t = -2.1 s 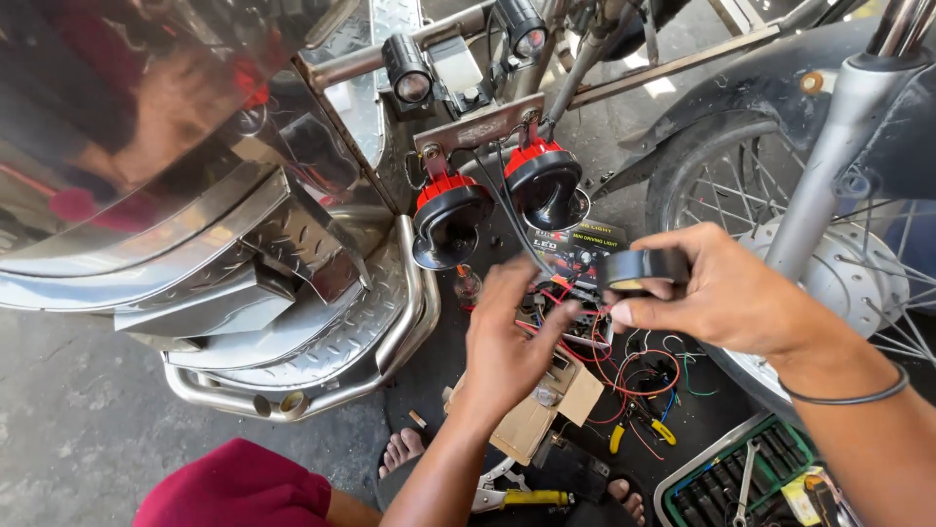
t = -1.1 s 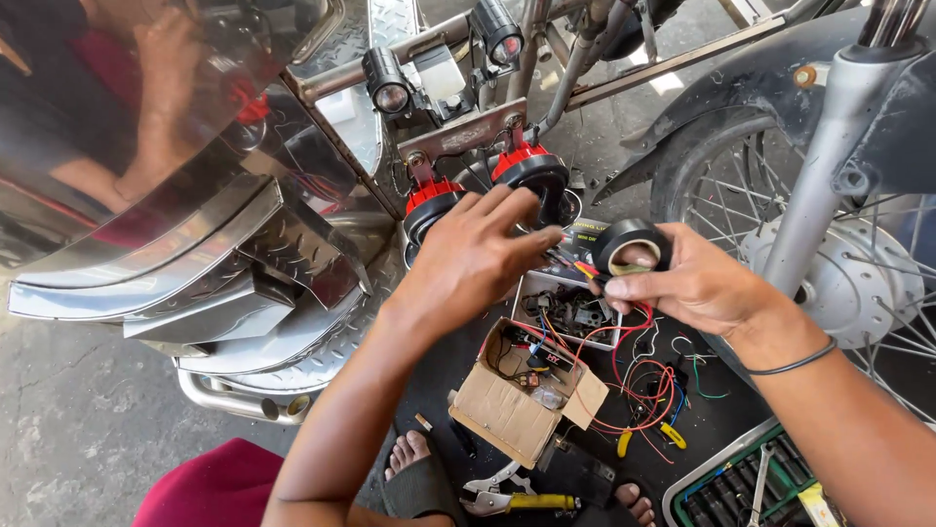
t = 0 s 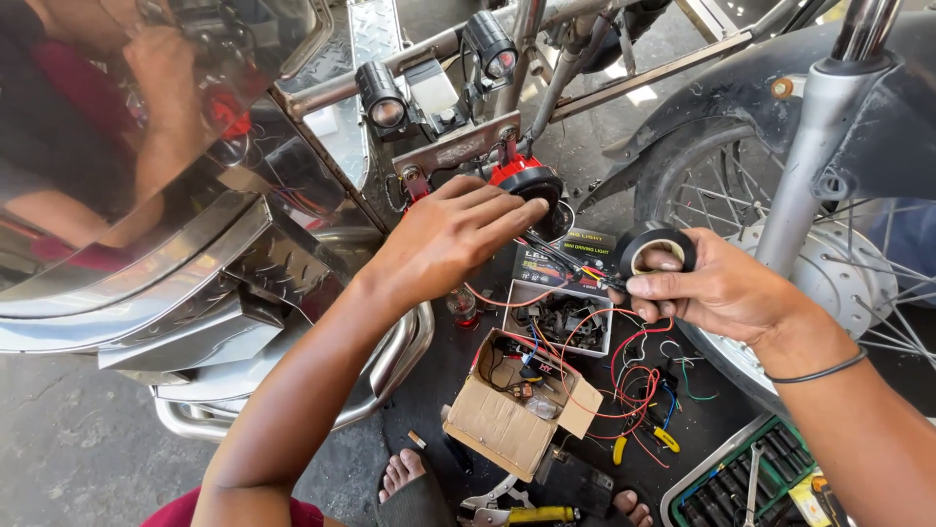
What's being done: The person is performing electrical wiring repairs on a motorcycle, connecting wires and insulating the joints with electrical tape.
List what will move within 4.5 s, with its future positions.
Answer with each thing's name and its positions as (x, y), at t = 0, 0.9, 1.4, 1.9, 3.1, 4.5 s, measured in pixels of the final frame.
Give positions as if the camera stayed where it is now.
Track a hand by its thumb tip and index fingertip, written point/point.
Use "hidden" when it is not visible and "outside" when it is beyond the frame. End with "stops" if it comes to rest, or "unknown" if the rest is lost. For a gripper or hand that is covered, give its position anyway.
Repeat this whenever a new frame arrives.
roll of black electrical tape: (657, 253) (657, 255) (645, 266) (617, 305) (620, 292) (612, 287)
bundle of black cables with colored wire ends: (576, 265) (578, 267) (569, 275) (537, 279) (577, 254) (560, 253)
left hand: (507, 224)/(541, 202) (518, 247)/(528, 211) (516, 263)/(525, 226) (614, 326)/(613, 271) (593, 314)/(587, 296) (587, 318)/(570, 296)
right hand: (635, 291)/(678, 272) (635, 293)/(673, 274) (621, 302)/(662, 286) (592, 331)/(587, 298) (634, 299)/(625, 292) (614, 292)/(622, 288)

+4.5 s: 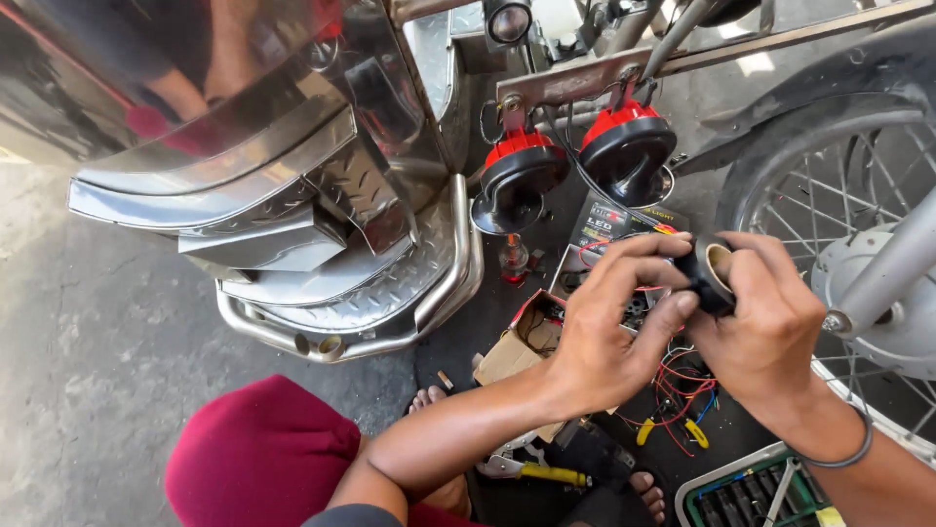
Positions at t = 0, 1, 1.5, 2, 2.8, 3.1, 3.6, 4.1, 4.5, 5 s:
roll of black electrical tape: (712, 274) (653, 300) (656, 310) (678, 316) (670, 316) (670, 270) (694, 248) (700, 244) (649, 313) (651, 305)
bundle of black cables with colored wire ends: (658, 227) (677, 270) (684, 280) (694, 291) (689, 288) (677, 280) (679, 283) (693, 286) (664, 282) (679, 286)
left hand: (685, 302)/(669, 274) (656, 292)/(650, 288) (660, 304)/(669, 301) (679, 293)/(691, 304) (669, 304)/(683, 293) (651, 309)/(690, 266) (697, 314)/(715, 205) (715, 297)/(715, 213) (688, 304)/(700, 273) (666, 297)/(677, 299)
right hand: (704, 281)/(716, 277) (698, 282)/(701, 260) (706, 298)/(696, 293) (700, 303)/(695, 310) (696, 300)/(693, 306) (692, 292)/(696, 308) (685, 289)/(693, 310) (688, 285)/(692, 313) (688, 296)/(689, 304) (679, 308)/(676, 312)

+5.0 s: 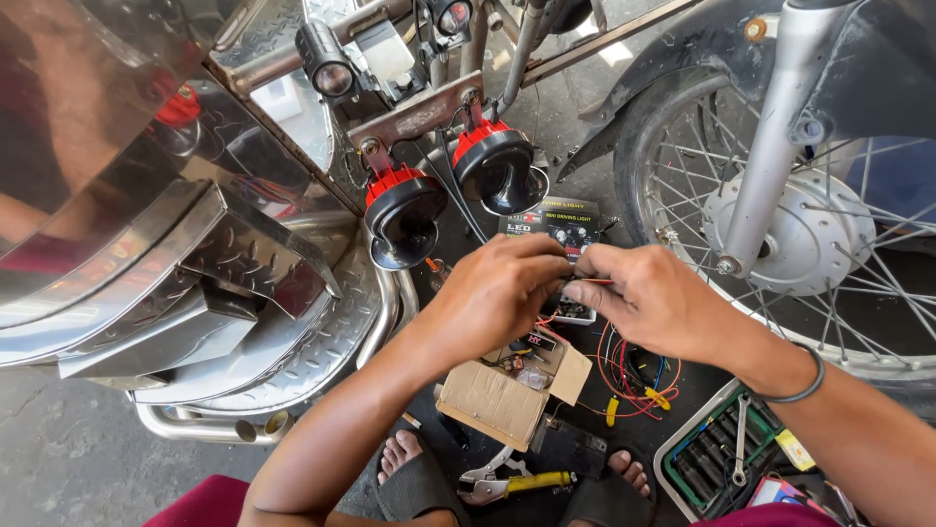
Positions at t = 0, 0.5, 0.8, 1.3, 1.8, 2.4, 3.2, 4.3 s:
roll of black electrical tape: (550, 297) (565, 245) (552, 226) (533, 287) (554, 234) (525, 264) (544, 228) (540, 249)
bundle of black cables with colored wire ends: (570, 272) (550, 283) (555, 280) (551, 258) (541, 280) (553, 263) (541, 271) (541, 270)
left hand: (561, 286)/(571, 285) (531, 293)/(562, 188) (563, 261)/(560, 208) (545, 317)/(557, 253) (536, 291)/(559, 183) (543, 293)/(542, 269) (547, 281)/(557, 175) (531, 290)/(548, 224)
right hand: (577, 292)/(577, 296) (573, 290)/(580, 306) (571, 282)/(575, 295) (570, 274)/(562, 277) (559, 280)/(567, 285) (567, 268)/(563, 285) (559, 273)/(558, 277) (564, 272)/(557, 278)

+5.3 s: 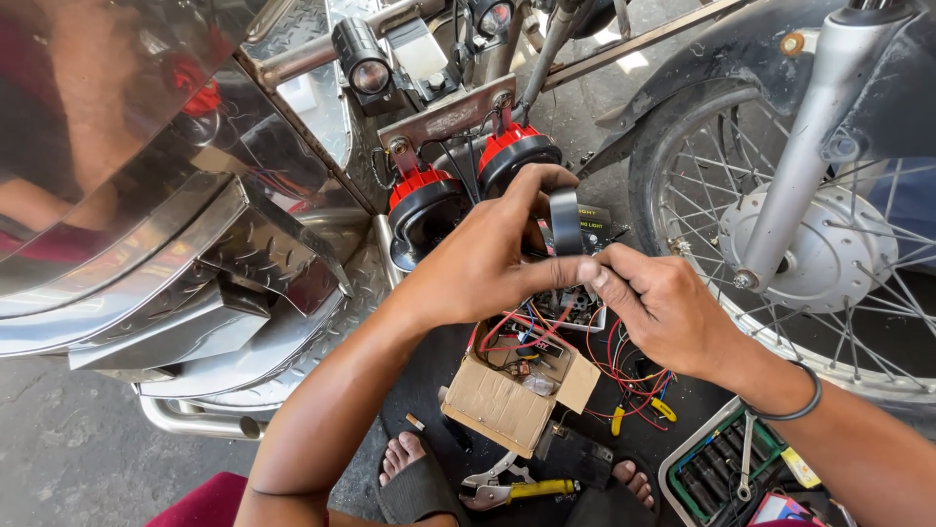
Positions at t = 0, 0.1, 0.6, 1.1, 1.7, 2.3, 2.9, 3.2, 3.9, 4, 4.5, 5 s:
roll of black electrical tape: (565, 222) (569, 273) (570, 243) (585, 226) (567, 255) (588, 214) (581, 260) (562, 275) (573, 213) (565, 208) (548, 293) (559, 228)
bundle of black cables with colored wire ends: (588, 263) (584, 269) (575, 278) (571, 265) (587, 257) (570, 255) (551, 252) (558, 261) (566, 263) (566, 268) (570, 254) (559, 267)
left hand: (596, 275)/(577, 186) (583, 328)/(581, 245) (558, 291)/(583, 202) (546, 266)/(590, 176) (576, 292)/(588, 187) (583, 276)/(585, 179) (582, 281)/(587, 220) (571, 301)/(572, 234) (586, 255)/(578, 188) (582, 246)/(578, 189) (574, 276)/(563, 260) (551, 272)/(564, 181)
right hand: (600, 272)/(598, 289) (592, 277)/(600, 289) (595, 276)/(585, 292) (598, 264)/(598, 282) (593, 262)/(593, 262) (584, 264)/(590, 265) (588, 260)/(591, 271) (587, 258)/(593, 274) (584, 262)/(587, 282) (582, 265)/(585, 283) (586, 264)/(579, 264) (579, 272)/(574, 275)

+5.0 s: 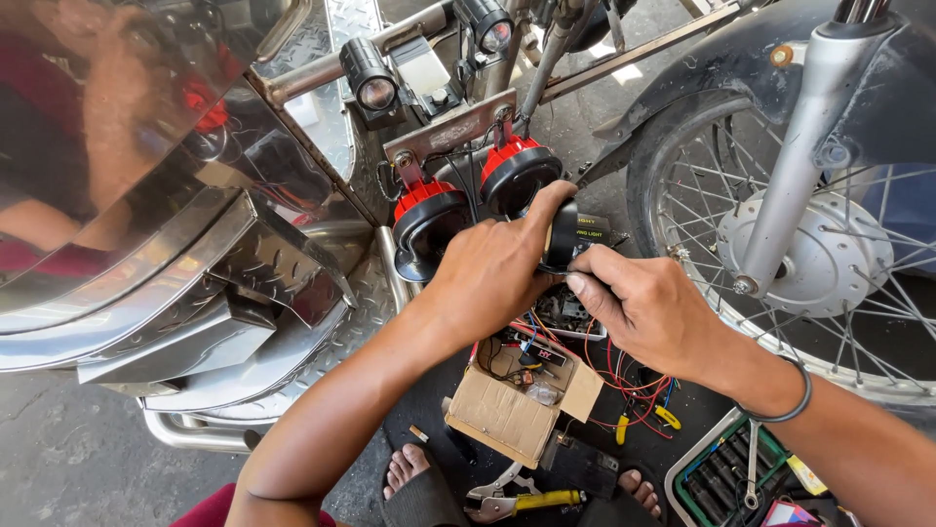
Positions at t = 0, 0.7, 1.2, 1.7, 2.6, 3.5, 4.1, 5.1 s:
roll of black electrical tape: (560, 234) (545, 308) (565, 232) (560, 206) (568, 217) (533, 289) (556, 236) (518, 280)
bundle of black cables with colored wire ends: (562, 272) (575, 263) (554, 271) (576, 259) (573, 259) (547, 262) stops
left hand: (553, 277)/(564, 188) (584, 297)/(574, 243) (543, 279)/(564, 188) (581, 261)/(577, 174) (575, 264)/(576, 167) (534, 290)/(544, 309) (517, 263)/(537, 250) (538, 280)/(533, 292)
right hand: (581, 276)/(576, 280) (586, 276)/(576, 267) (574, 277)/(575, 281) (585, 258)/(577, 276) (580, 263)/(578, 279) (572, 273)/(564, 282) (561, 272)/(549, 301) (565, 259)/(548, 281)

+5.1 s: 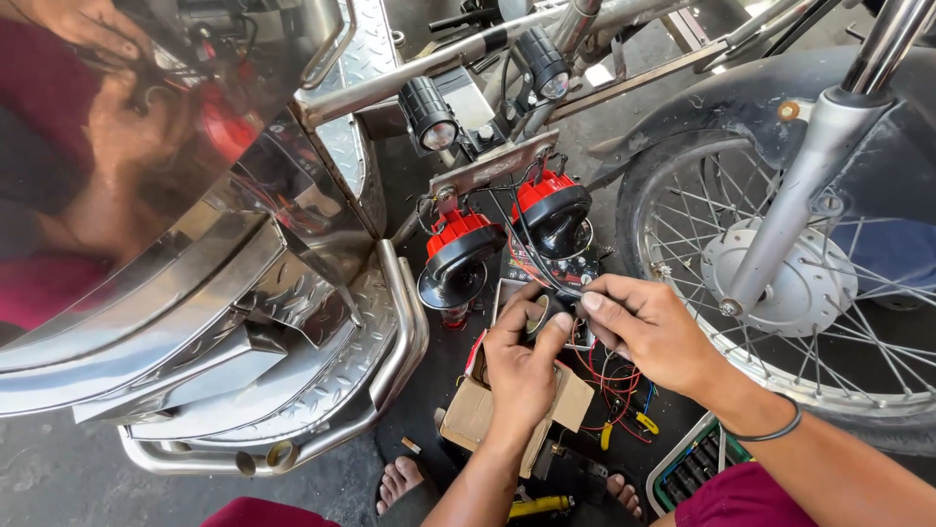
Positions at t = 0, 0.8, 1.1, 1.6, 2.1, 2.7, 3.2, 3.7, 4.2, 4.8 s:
roll of black electrical tape: (544, 315) (553, 307) (568, 276) (577, 271) (526, 313) (532, 306) (575, 264) (521, 298) (546, 295) (610, 219)
bundle of black cables with colored wire ends: (569, 294) (574, 290) (562, 291) (545, 296) (545, 293) (550, 289) (555, 290) (558, 286) (558, 278) (596, 187)
left hand: (565, 317)/(558, 327) (573, 309)/(530, 303) (555, 301)/(557, 297) (537, 303)/(543, 266) (485, 320)/(532, 251) (538, 298)/(544, 309) (530, 281)/(564, 283) (467, 292)/(542, 244) (549, 286)/(554, 303) (587, 227)/(599, 231)
right hand: (593, 298)/(574, 317) (595, 289)/(583, 307) (585, 299)/(574, 325) (564, 310)/(557, 351) (573, 301)/(562, 335) (572, 298)/(551, 321) (571, 303)/(555, 331) (585, 295)/(563, 322) (580, 287)/(581, 295) (625, 194)/(638, 175)

